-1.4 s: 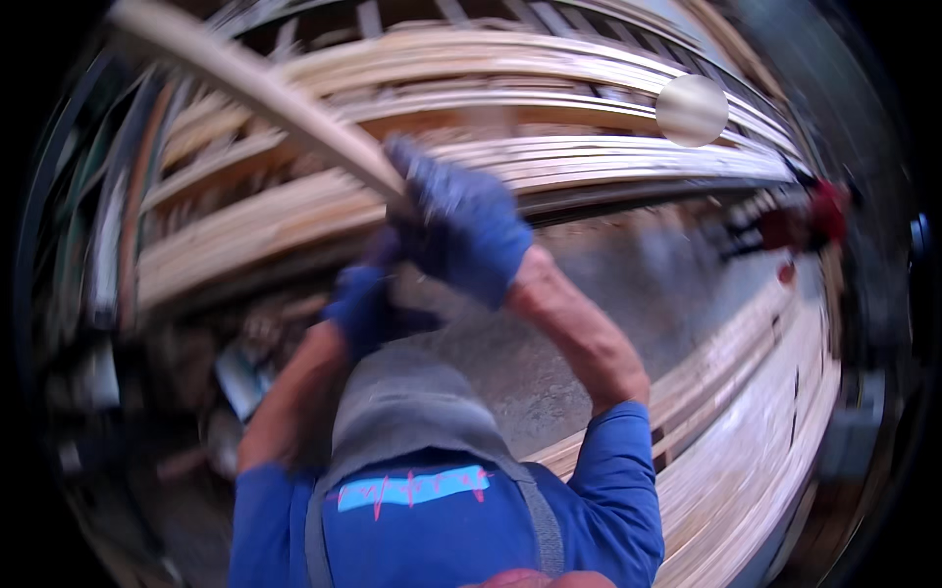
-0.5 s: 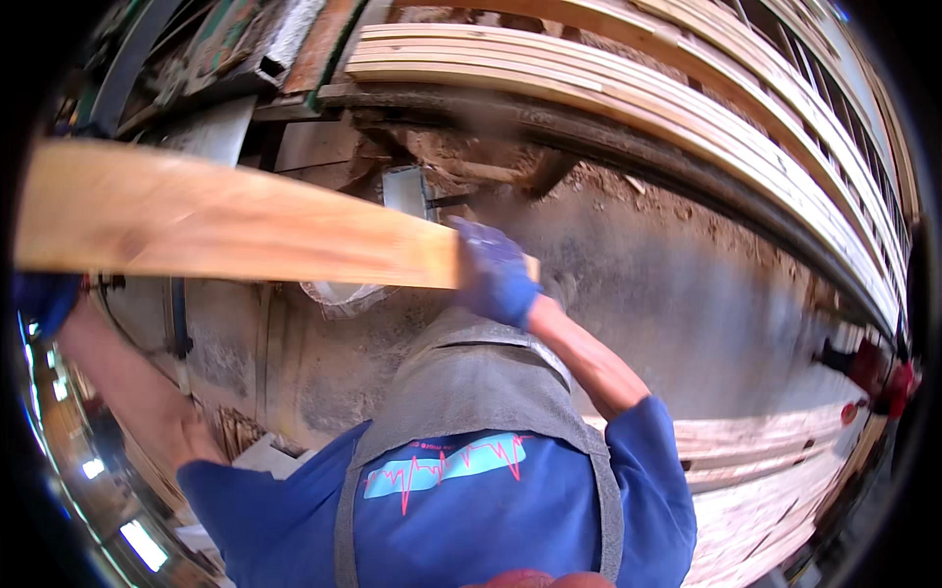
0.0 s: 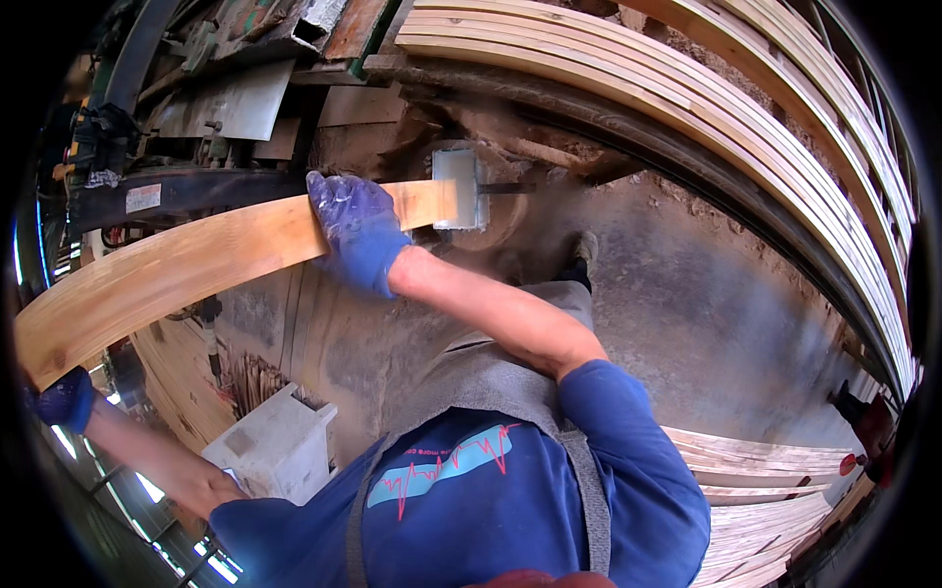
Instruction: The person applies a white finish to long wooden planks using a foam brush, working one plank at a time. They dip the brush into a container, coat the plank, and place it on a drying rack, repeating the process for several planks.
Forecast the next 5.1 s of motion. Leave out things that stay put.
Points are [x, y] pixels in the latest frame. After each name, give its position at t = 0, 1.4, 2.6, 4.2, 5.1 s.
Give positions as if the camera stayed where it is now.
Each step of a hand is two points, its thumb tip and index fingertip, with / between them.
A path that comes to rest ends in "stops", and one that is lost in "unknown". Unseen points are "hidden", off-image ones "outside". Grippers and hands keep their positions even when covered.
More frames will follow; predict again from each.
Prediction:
short wooden plank: [206, 257] [204, 236] [269, 429] [799, 423] hidden
right hand: [325, 244]/[320, 175] [349, 223]/[361, 154] [410, 278]/[384, 229] [833, 395]/[868, 386] unknown

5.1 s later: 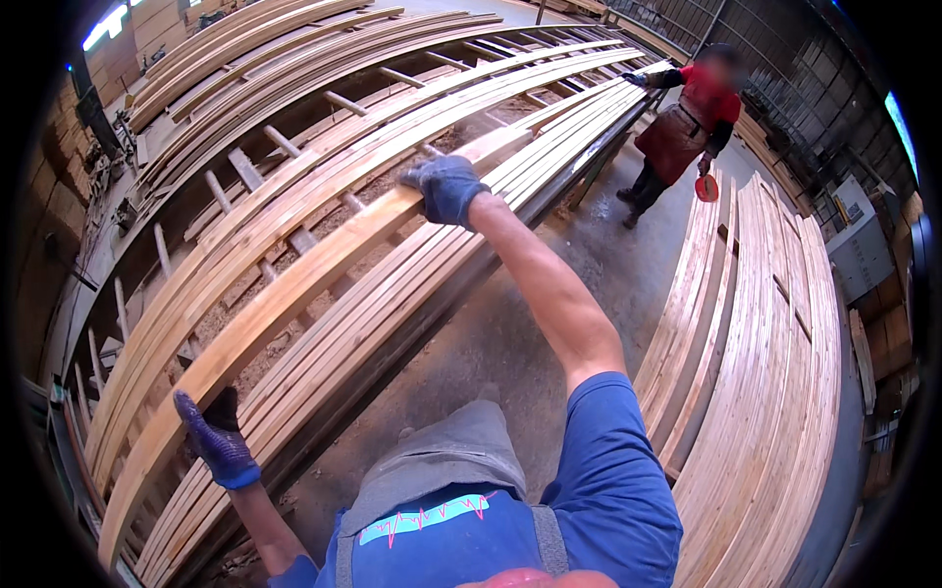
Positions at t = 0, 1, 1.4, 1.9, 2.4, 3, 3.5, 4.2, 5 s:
short wooden plank: [294, 287] [434, 200] [466, 194] [480, 193] [486, 193] [487, 188] [473, 228] hidden hidden
pair of long wooden planks: [516, 137] [516, 137] [516, 137] [516, 137] [516, 137] [516, 137] [516, 137] [403, 209] [230, 386]
left hand: [183, 401]/[182, 381] [420, 205]/[405, 202] [434, 212]/[429, 229] [445, 216]/[438, 227] [450, 222]/[442, 230] [432, 232]/[429, 242] [439, 240]/[430, 248] [482, 191]/[465, 183] [409, 558]/[406, 553]
right hand: [422, 198]/[403, 182] [466, 184]/[462, 182] [546, 121]/[550, 124] [547, 130]/[554, 135] [548, 140]/[553, 144] [538, 143]/[540, 150] [540, 143]/[540, 146] [404, 189]/[404, 193] [189, 413]/[187, 404]

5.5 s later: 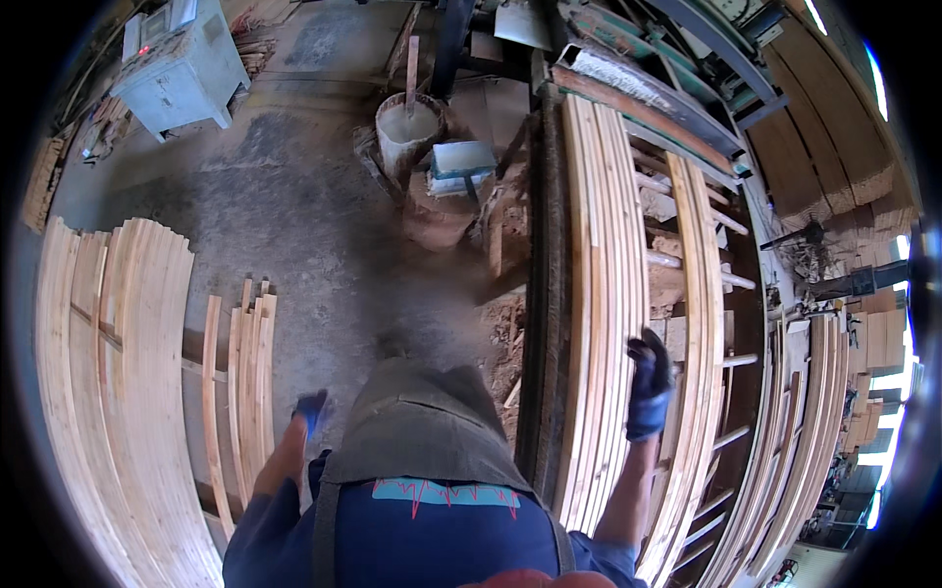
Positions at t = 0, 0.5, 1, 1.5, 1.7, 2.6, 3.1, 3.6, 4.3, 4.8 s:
teal box-shaped roller applicator: [462, 166] [460, 172] [467, 149] [662, 214] [672, 349] [626, 90] [638, 349] [621, 188] [639, 122] [619, 109]
left hand: [323, 390]/[330, 394] [295, 331]/[304, 336] [294, 330]/[299, 342] [327, 274]/[333, 287] [350, 332]/[350, 343] [364, 275]/[369, 285] [397, 289]/[399, 298] [396, 290]/[397, 301] [558, 113]/[566, 88] [560, 123]/[571, 90]
right hand: [636, 354]/[642, 334] [466, 198]/[476, 197] [470, 171]/[472, 174] [658, 257]/[650, 261] [665, 382]/[652, 392] [628, 108]/[624, 125] [626, 392]/[623, 390] [618, 227]/[623, 230] [651, 164]/[645, 171] [622, 148]/[619, 154]

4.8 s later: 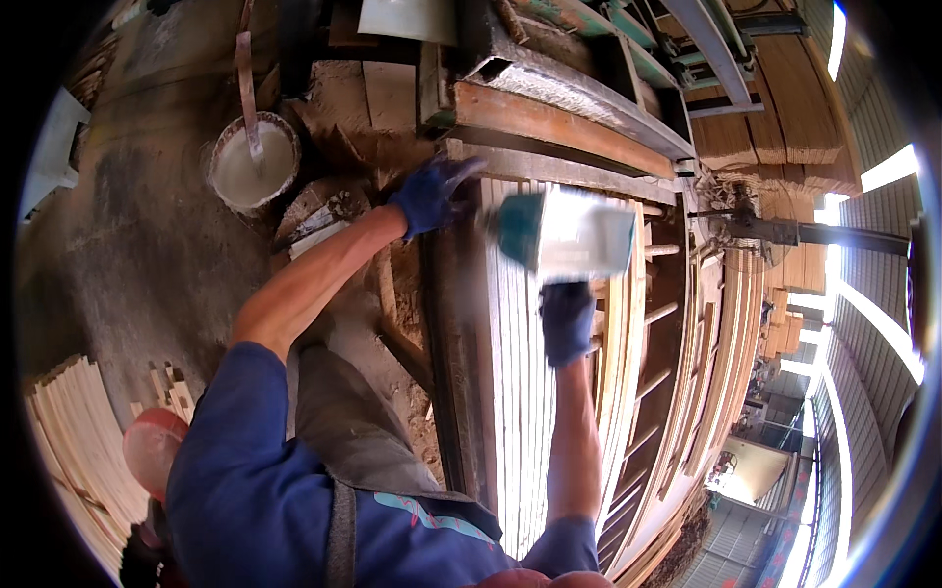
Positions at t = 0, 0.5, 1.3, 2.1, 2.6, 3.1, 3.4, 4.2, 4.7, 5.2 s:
teal box-shaped roller applicator: [567, 235] [556, 282] [547, 554] [594, 189] [563, 439] [542, 581] [541, 581] outside outside outside
left hand: [464, 207]/[487, 159] [463, 191]/[483, 159] [447, 161]/[459, 134] [456, 196]/[465, 160] [424, 273]/[425, 243] [355, 479]/[361, 474] [322, 546]/[321, 539] outside outside outside
right hand: [556, 281]/[549, 285] [552, 331]/[549, 334] [529, 552]/[534, 545] [575, 215]/[566, 225] [559, 460]/[554, 452] outside/[538, 587] outside/[535, 583] outside outside outside

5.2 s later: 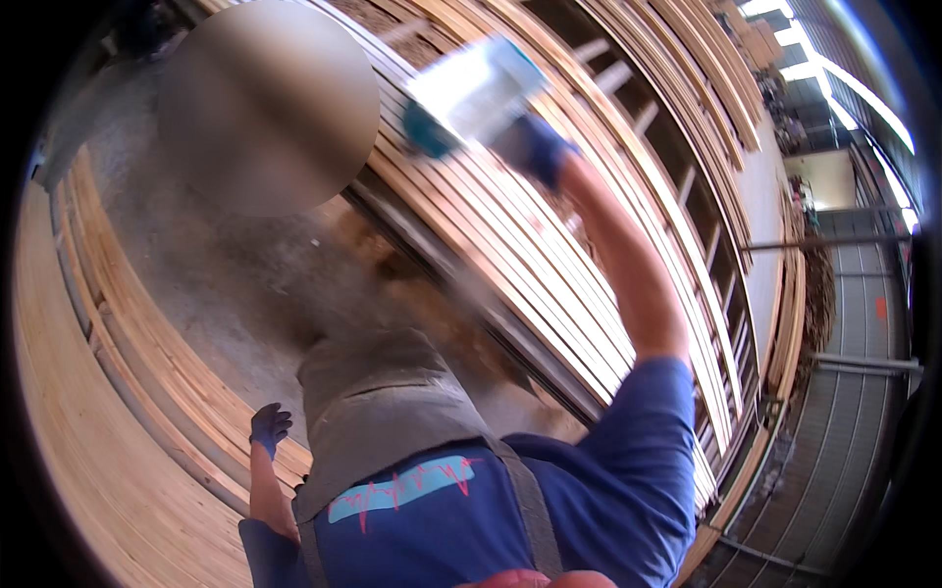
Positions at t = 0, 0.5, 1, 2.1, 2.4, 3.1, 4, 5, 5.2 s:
teal box-shaped roller applicator: [471, 96] [657, 351] [669, 375] [699, 471] [698, 479] [705, 478] [712, 504] stops
left hand: [273, 403]/[278, 401] [383, 460]/[384, 454] [468, 523]/[465, 517] [665, 524]/[669, 515] [691, 508]/[697, 496] [691, 513]/[700, 504] [602, 539]/[600, 540] [582, 540]/[581, 540] [597, 538]/[596, 537]
right hand: [490, 140]/[480, 133] [654, 376]/[650, 361] [663, 395]/[658, 386] [702, 472]/[701, 467] [703, 477]/[702, 472] [705, 481]/[704, 475] [710, 512]/[710, 509] stops

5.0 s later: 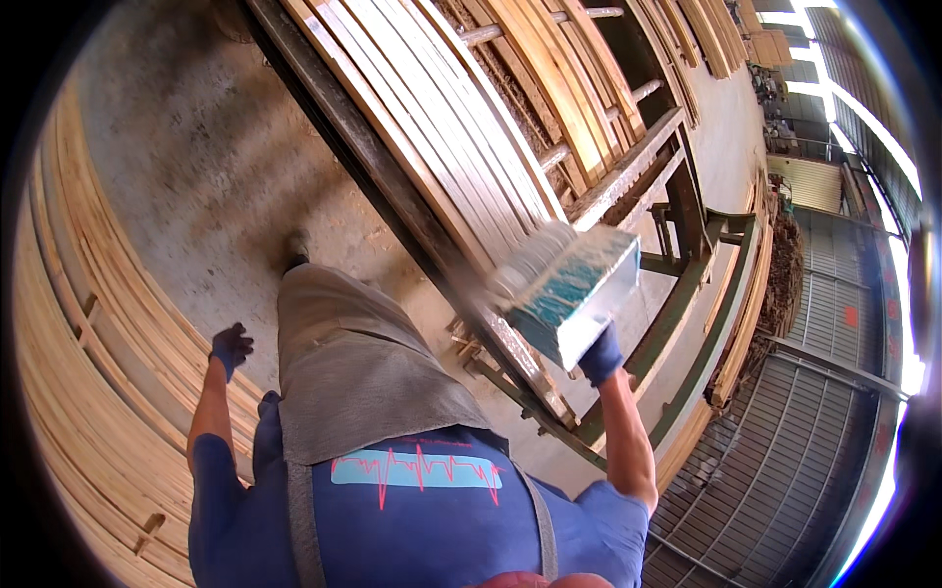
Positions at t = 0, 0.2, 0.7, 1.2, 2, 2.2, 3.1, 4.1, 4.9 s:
teal box-shaped roller applicator: [574, 294] [601, 305] [584, 285] [557, 240] [596, 234] [503, 219] [491, 144] hidden hidden
long wooden plank: [405, 169] [405, 169] [405, 169] [405, 169] [331, 31] [313, 22] outside hidden hidden
left hand: [239, 321]/[244, 327] [256, 319]/[262, 324] [249, 256]/[252, 258] outside outside outside outside [113, 77]/[114, 84] unknown
right hand: [566, 325]/[566, 310] [597, 340]/[597, 328] [572, 310]/[573, 291] [543, 278]/[549, 259] [578, 276]/[580, 267] [514, 275]/[516, 271] [485, 182]/[485, 170] unknown

